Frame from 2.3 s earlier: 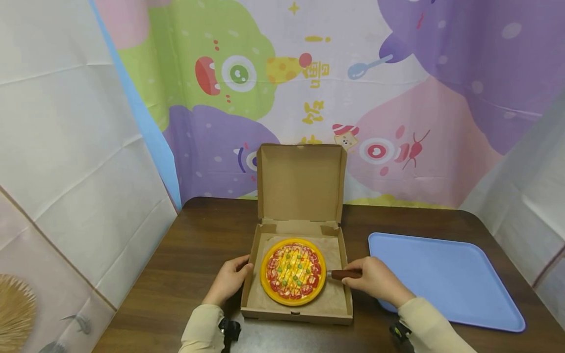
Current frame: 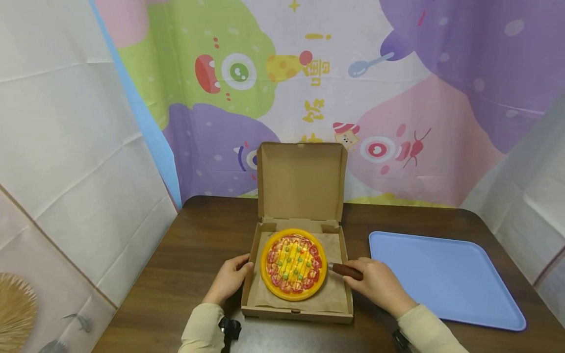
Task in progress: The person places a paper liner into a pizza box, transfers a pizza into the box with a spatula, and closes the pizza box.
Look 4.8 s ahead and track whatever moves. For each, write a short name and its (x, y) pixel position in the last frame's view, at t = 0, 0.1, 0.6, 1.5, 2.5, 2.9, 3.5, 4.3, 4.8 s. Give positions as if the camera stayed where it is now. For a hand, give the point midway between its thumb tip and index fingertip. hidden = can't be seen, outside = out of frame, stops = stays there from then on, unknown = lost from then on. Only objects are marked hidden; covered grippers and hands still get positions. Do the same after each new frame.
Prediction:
metal spatula with wooden handle: (335, 267) (335, 267) (335, 265) (337, 256) (338, 253) (340, 252) (343, 249) (364, 243) (393, 248)
right hand: (338, 267) (338, 267) (338, 265) (342, 259) (343, 257) (344, 255) (345, 252) (367, 248) (397, 253)

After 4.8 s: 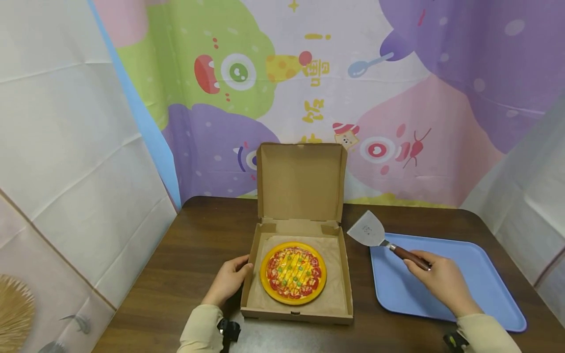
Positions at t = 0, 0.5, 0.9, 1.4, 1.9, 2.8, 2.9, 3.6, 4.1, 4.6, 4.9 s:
metal spatula with wooden handle: (393, 248) (438, 262) (462, 275) (468, 281) (469, 282) stops
right hand: (397, 253) (443, 268) (468, 279) (476, 285) (477, 287) (479, 281) (481, 279) (457, 241) (395, 220) (358, 203) (344, 202)

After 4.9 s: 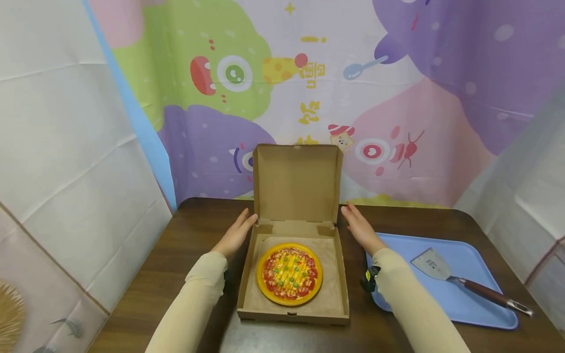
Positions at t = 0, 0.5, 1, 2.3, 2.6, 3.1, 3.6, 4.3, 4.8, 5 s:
cardboard pizza box: (296, 235) (296, 235) (296, 235) (295, 240) (295, 241) (295, 245) (295, 250) (294, 256) (294, 261) (294, 264)
right hand: (340, 202) (332, 202) (330, 201) (336, 202) (336, 201) (339, 200) (338, 201) (338, 206) (337, 212) (338, 217)

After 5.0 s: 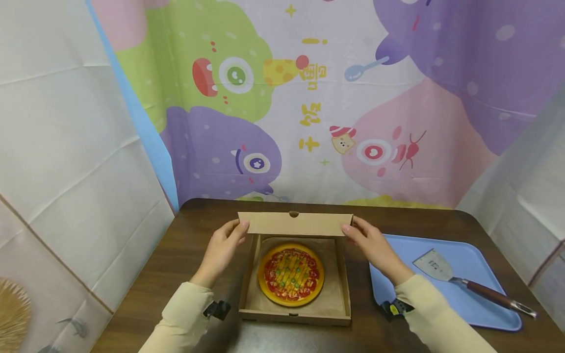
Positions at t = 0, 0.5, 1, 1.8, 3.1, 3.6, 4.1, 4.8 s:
left hand: (244, 217) (245, 226) (247, 236) (248, 259) (249, 277) (249, 280) (250, 279) (252, 276)
right hand: (339, 218) (337, 228) (338, 240) (335, 262) (332, 281) stops

